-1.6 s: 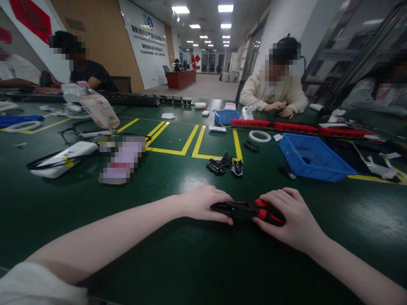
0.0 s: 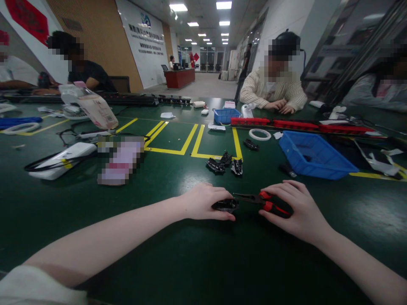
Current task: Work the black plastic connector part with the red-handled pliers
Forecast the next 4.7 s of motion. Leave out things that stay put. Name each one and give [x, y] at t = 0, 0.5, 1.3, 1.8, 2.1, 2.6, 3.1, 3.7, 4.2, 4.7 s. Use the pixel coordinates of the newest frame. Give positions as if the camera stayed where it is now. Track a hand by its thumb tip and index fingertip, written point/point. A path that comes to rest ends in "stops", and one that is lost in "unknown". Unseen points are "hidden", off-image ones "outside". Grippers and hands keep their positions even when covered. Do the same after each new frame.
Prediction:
red-handled pliers: [263, 201] [260, 206] [260, 209] [257, 207] [256, 206] [254, 209] [261, 193] [255, 186] [256, 187] [254, 190]
black plastic connector part: [225, 205] [223, 206] [225, 208] [224, 205] [224, 206] [225, 208] [227, 200] [227, 193] stops
left hand: [234, 222]/[230, 204] [234, 222]/[228, 203] [230, 221]/[231, 201] [233, 222]/[233, 204] [233, 225]/[233, 207] [232, 226]/[239, 203] [237, 215]/[240, 195] [237, 205]/[224, 199] stops
right hand: [262, 210]/[262, 193] [259, 216]/[259, 201] [261, 216]/[261, 201] [257, 216]/[256, 201] [264, 213]/[257, 201] [263, 215]/[255, 205] [273, 200]/[260, 188] [256, 187]/[253, 181] [256, 187]/[252, 182] [255, 190]/[254, 189]

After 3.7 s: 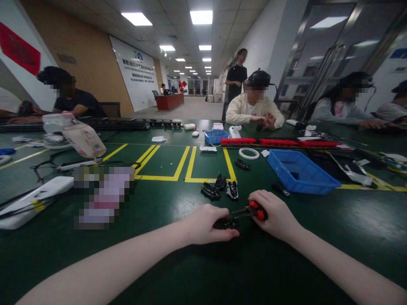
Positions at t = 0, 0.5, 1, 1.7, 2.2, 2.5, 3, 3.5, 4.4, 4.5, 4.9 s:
black plastic connector part: [226, 224] [225, 222] [227, 224] [225, 222] [226, 215] [226, 217] [224, 220] stops
left hand: [238, 237]/[223, 230] [239, 237]/[227, 230] [239, 240]/[226, 230] [235, 233]/[230, 220] [234, 225]/[231, 213] [236, 235]/[239, 203] [235, 235]/[238, 217] [235, 236]/[239, 218] [236, 237]/[239, 219] [236, 237]/[239, 219] [235, 236]/[240, 216]
right hand: [254, 211]/[250, 205] [254, 211]/[249, 206] [254, 215]/[253, 214] [255, 214]/[255, 214] [256, 215]/[257, 213] [257, 216]/[258, 214] [255, 217]/[257, 217] [255, 214]/[254, 212] [256, 213]/[254, 209] [255, 214]/[255, 211] [255, 214]/[256, 214]

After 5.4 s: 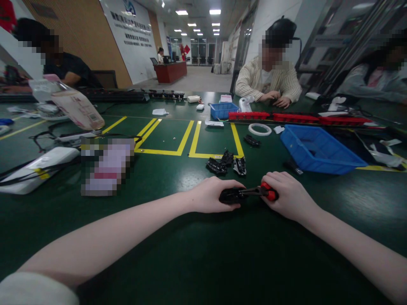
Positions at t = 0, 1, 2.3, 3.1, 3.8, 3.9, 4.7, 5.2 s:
left hand: [238, 209]/[247, 191] [242, 214]/[247, 196] [243, 208]/[247, 188] [241, 214]/[257, 190] [242, 214]/[252, 189] stops

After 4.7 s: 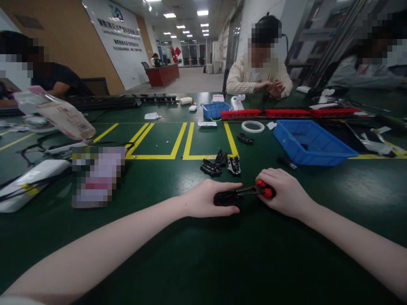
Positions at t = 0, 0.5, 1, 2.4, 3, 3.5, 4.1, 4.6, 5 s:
left hand: [238, 213]/[244, 186] [239, 213]/[245, 188] [238, 212]/[246, 182] [238, 208]/[248, 186] [239, 210]/[244, 182] [237, 208]/[247, 184] [236, 208]/[248, 182] [236, 211]/[241, 195] [231, 205]/[243, 197]

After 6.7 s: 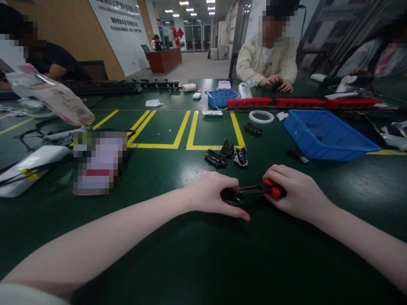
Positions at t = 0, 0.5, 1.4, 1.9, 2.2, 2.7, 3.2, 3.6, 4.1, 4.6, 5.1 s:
left hand: [250, 223]/[231, 200] [246, 212]/[235, 198] [242, 209]/[249, 189] [241, 204]/[253, 181] [243, 208]/[251, 184] [243, 208]/[247, 188] [244, 207]/[244, 189] [244, 208]/[245, 190] [242, 208]/[243, 190] stops
right hand: [268, 190]/[267, 186] [264, 190]/[267, 185] [274, 177]/[269, 184] [274, 176]/[271, 183] [275, 177]/[270, 183] [276, 176]/[272, 184] [276, 175]/[273, 182] [274, 177]/[272, 183] [271, 179]/[269, 185] stops

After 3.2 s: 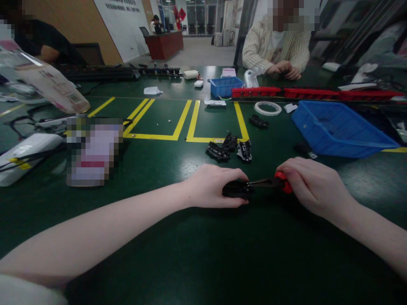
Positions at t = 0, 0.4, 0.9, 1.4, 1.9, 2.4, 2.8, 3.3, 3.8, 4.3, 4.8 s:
red-handled pliers: [276, 183] [275, 185] [272, 186] [272, 184] [270, 184] [267, 184] [265, 183] [265, 182] [271, 178] [280, 181] [284, 179]
right hand: [283, 171]/[278, 178] [280, 174]/[277, 180] [277, 175]/[274, 182] [277, 172]/[274, 179] [276, 173]/[272, 183] [263, 187]/[269, 184] [269, 186]/[268, 185] [269, 183]/[269, 182] [270, 182]/[274, 177] [275, 188]/[278, 168] [291, 191]/[294, 163]

